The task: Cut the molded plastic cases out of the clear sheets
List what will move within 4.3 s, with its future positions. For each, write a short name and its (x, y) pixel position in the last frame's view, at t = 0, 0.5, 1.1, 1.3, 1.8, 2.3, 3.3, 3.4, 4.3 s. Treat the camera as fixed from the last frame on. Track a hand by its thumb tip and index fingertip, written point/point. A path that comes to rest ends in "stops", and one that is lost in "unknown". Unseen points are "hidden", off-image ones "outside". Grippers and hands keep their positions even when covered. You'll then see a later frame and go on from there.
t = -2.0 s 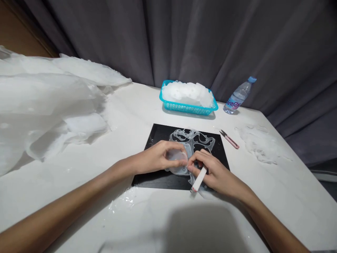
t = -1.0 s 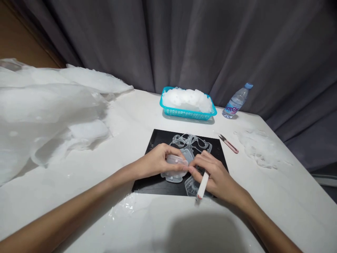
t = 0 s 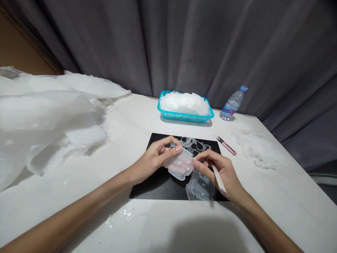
white craft knife: (218, 179) (224, 171) (217, 164) (199, 181) (196, 204) (209, 175) (225, 185) (226, 186) (187, 185)
translucent molded plastic case: (181, 163) (187, 164) (186, 160) (182, 151) (181, 148) (182, 150) (185, 166) (186, 167) (173, 95)
cut-up clear plastic sheet: (193, 147) (192, 145) (188, 143) (198, 148) (199, 154) (197, 159) (189, 149) stops
left hand: (184, 148)/(181, 153) (189, 161)/(188, 155) (188, 161)/(194, 152) (182, 148)/(189, 142) (165, 129)/(185, 136) (165, 128)/(187, 138) (190, 161)/(179, 151) (191, 161)/(183, 154) (177, 83)/(167, 83)
right hand: (195, 164)/(195, 164) (200, 158)/(198, 161) (201, 153)/(198, 159) (190, 172)/(191, 168) (182, 192)/(183, 189) (195, 161)/(195, 168) (198, 165)/(198, 170) (199, 165)/(199, 169) (181, 171)/(184, 169)

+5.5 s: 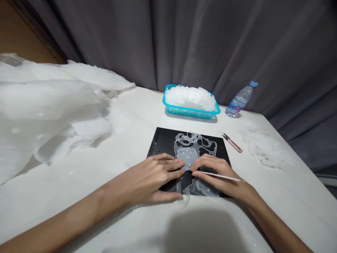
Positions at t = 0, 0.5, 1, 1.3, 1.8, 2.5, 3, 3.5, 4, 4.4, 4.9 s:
white craft knife: (219, 176) (215, 179) (221, 181) (220, 181) (215, 183) (211, 188) (204, 187) (237, 144) (217, 181) (231, 178) (211, 172)
translucent molded plastic case: (187, 157) (187, 158) (187, 158) (188, 158) (188, 158) (188, 156) (187, 154) (200, 162) (190, 146) (180, 150) (186, 152)
left hand: (182, 199)/(187, 172) (185, 198)/(188, 171) (187, 201)/(187, 173) (188, 204)/(187, 173) (189, 205)/(188, 173) (185, 185)/(186, 170) (189, 160)/(183, 170) (181, 156)/(177, 167) (183, 157)/(178, 170) (186, 153)/(185, 154) (191, 154)/(189, 153)
right hand: (195, 174)/(192, 174) (196, 174)/(191, 176) (200, 174)/(193, 175) (198, 176)/(193, 176) (197, 176)/(191, 177) (192, 173)/(188, 169) (190, 167)/(185, 159) (216, 134)/(212, 137) (195, 168)/(188, 162) (217, 153)/(200, 152) (194, 156)/(193, 160)

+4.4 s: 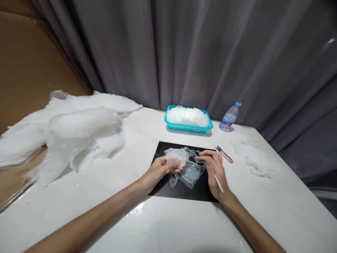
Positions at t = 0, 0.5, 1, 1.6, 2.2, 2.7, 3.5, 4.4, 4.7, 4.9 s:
white craft knife: (218, 182) (203, 178) (206, 178) (212, 172) (204, 186) (218, 173) (201, 181) (206, 185) stops
translucent molded plastic case: (176, 158) (179, 160) (181, 163) (179, 162) (180, 165) (179, 175) (185, 184) (183, 178) (183, 180) (181, 181)
left hand: (183, 162)/(183, 163) (187, 163)/(186, 162) (188, 165)/(185, 166) (186, 165)/(185, 168) (185, 159)/(187, 165) (188, 173)/(184, 176) (189, 183)/(188, 188) (183, 181)/(186, 180) (187, 181)/(185, 181) (188, 178)/(186, 182)
right hand: (206, 161)/(194, 161) (189, 165)/(189, 168) (191, 169)/(191, 172) (195, 165)/(193, 166) (193, 169)/(194, 174) (200, 164)/(199, 165) (189, 176)/(192, 180) (192, 176)/(191, 176) (192, 174)/(193, 177) (192, 175)/(194, 179)

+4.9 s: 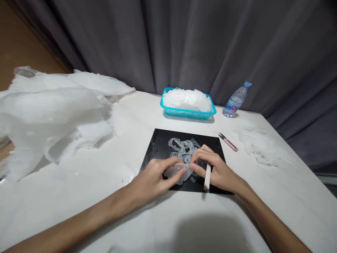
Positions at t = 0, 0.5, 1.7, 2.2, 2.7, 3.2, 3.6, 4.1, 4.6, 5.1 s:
white craft knife: (207, 176) (196, 155) (210, 163) (202, 166) (206, 165) (198, 165) (237, 150) (232, 169) (228, 173) (223, 179)
translucent molded plastic case: (178, 173) (179, 172) (165, 121) (178, 92) hidden hidden hidden hidden hidden hidden
translucent molded plastic case: (198, 166) (198, 166) (198, 166) (198, 166) (206, 157) (202, 155) (203, 153) (198, 154) stops
cut-up clear plastic sheet: (184, 150) (183, 149) (183, 156) (183, 156) (186, 150) (177, 153) (179, 144) stops
left hand: (186, 170)/(184, 174) (183, 171)/(182, 172) (169, 115)/(166, 116) (181, 84)/(180, 87) (193, 166)/(188, 161) (172, 141)/(167, 137) (198, 185)/(202, 175) (191, 190)/(200, 175) (191, 189)/(199, 172) (190, 196)/(198, 172)
right hand: (191, 167)/(193, 171) (192, 142)/(191, 145) (211, 154)/(202, 152) (197, 164)/(192, 150) (200, 159)/(198, 155) (197, 154)/(187, 145) (227, 140)/(212, 148) (208, 167)/(206, 167) (206, 170)/(204, 172) (205, 171)/(200, 174)

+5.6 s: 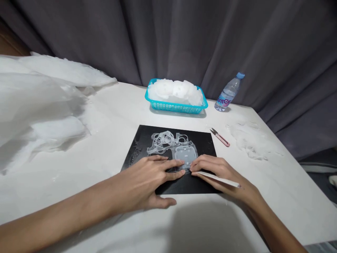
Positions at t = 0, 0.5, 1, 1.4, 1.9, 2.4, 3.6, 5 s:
white craft knife: (216, 179) (203, 187) (199, 198) (234, 150) (214, 199) (196, 184) (188, 164) (275, 130)
translucent molded plastic case: (185, 156) (185, 155) (175, 158) (197, 140) (165, 165) (167, 165) (187, 211) (160, 166)
cut-up clear plastic sheet: (165, 142) (167, 141) (165, 145) (173, 146) (171, 141) (171, 141) (172, 151) (250, 139)
left hand: (172, 201)/(186, 172) (174, 167)/(170, 167) (177, 166)/(174, 175) (169, 162)/(161, 168) (178, 160)/(175, 168) (177, 161)/(175, 161) (179, 199)/(181, 210) (140, 132)/(174, 147)
right hand: (197, 175)/(192, 177) (188, 173)/(181, 163) (183, 174)/(177, 169) (214, 134)/(210, 138) (187, 181)/(172, 179) (184, 165)/(182, 168) (189, 149)/(190, 156) (261, 129)/(264, 124)

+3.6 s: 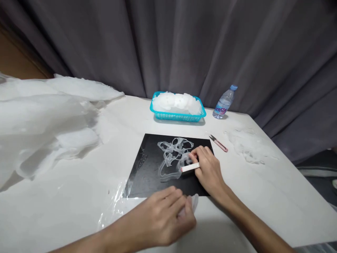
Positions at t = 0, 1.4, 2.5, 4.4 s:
white craft knife: (190, 167) (269, 135) (219, 148) (205, 153)
translucent molded plastic case: (191, 206) (170, 167) (169, 146) hidden
cut-up clear plastic sheet: (175, 156) (248, 144) hidden hidden
left hand: (183, 197)/(185, 208) (149, 139)/(178, 152) (168, 131)/(175, 132) unknown
right hand: (191, 154)/(192, 160) (256, 134)/(259, 129) (221, 142)/(218, 143) (205, 146)/(205, 143)

